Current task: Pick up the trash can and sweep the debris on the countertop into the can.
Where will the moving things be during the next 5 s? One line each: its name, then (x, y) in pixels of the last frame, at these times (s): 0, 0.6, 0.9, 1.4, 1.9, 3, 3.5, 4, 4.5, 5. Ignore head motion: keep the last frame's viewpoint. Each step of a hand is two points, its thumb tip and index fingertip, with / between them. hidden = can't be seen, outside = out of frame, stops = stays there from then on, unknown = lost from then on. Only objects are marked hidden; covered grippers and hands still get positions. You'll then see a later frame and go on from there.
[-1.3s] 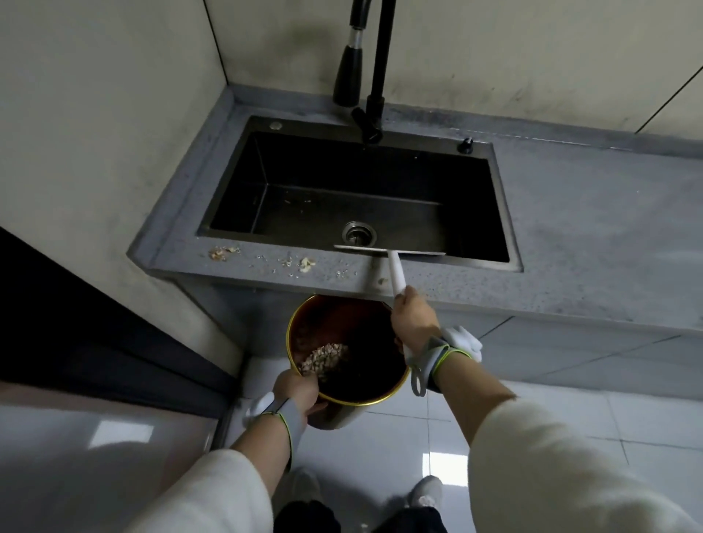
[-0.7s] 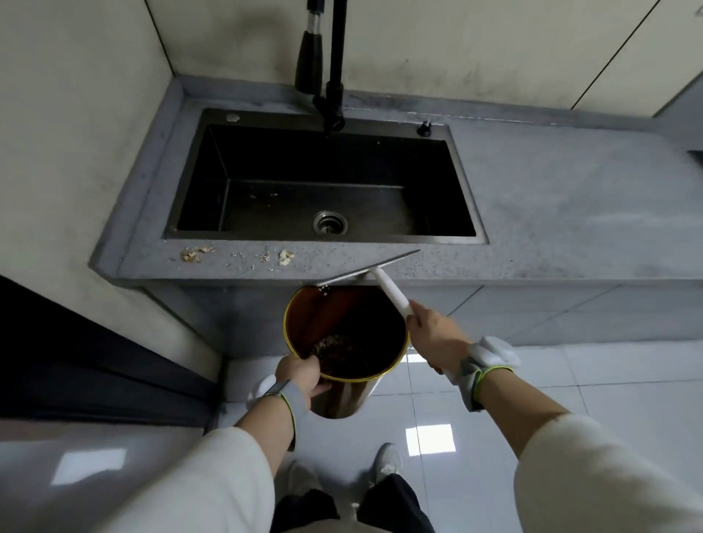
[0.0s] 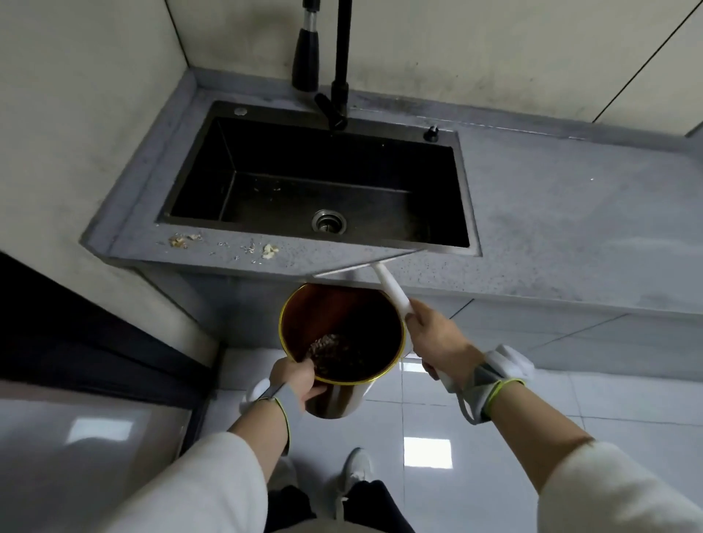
brown trash can with gold rim: (342, 341) (235, 330) (218, 328) (235, 331) (209, 330) (186, 325) (210, 333) (278, 346) (495, 412) (632, 423)
white-handled scraper: (391, 287) (294, 243) (276, 257) (289, 293) (240, 250) (221, 241) (246, 300) (331, 295) (564, 421) outside
pale food crumbs: (228, 247) (228, 247) (228, 247) (241, 301) (229, 340) (209, 336) (231, 344) (280, 359) (461, 412) (602, 423)
left hand: (311, 363)/(310, 359) (208, 361)/(213, 356) (192, 348)/(196, 348) (203, 353)/(209, 347) (181, 359)/(186, 354) (157, 356)/(162, 351) (187, 358)/(191, 350) (249, 367)/(255, 366) (437, 414)/(440, 411) (559, 409)/(560, 408)
right hand: (412, 311)/(401, 305) (294, 261)/(299, 268) (275, 289)/(281, 291) (305, 318)/(305, 315) (243, 271)/(251, 272) (245, 247)/(251, 254) (267, 316)/(274, 317) (342, 334)/(346, 315) (592, 467)/(576, 441) outside

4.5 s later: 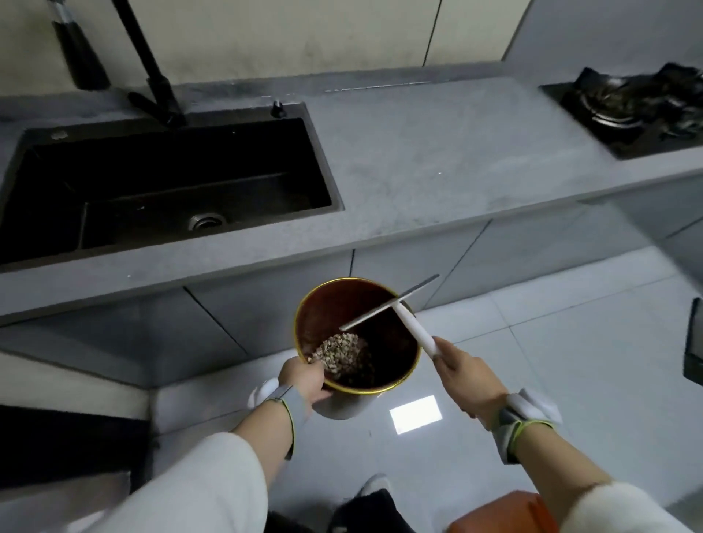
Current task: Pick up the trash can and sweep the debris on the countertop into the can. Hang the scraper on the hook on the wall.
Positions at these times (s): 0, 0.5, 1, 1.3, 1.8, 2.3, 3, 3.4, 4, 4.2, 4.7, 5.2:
brown trash can with gold rim: (357, 341) (477, 304) (490, 260) (500, 252) (529, 288) (472, 319) (475, 319) (475, 319) hidden hidden hidden hidden
white-handled scraper: (412, 324) (528, 260) (468, 220) (471, 224) (514, 273) (471, 299) (465, 316) (504, 318) outside outside hidden hidden
pale food crumbs: (341, 355) (466, 314) (481, 263) (494, 254) (529, 291) (474, 322) (475, 326) (475, 326) hidden hidden hidden hidden
left hand: (318, 365)/(321, 361) (428, 318)/(429, 317) (429, 286)/(432, 286) (453, 297)/(454, 289) (516, 345)/(509, 341) (471, 352)/(464, 349) (466, 352)/(466, 356) (498, 312)/(485, 329) outside outside unknown
right hand: (437, 352)/(428, 337) (538, 291)/(537, 288) (501, 240)/(490, 230) (503, 234)/(491, 227) (542, 273)/(535, 273) (491, 301)/(486, 301) (479, 319)/(478, 318) (522, 317)/(520, 324) outside unknown

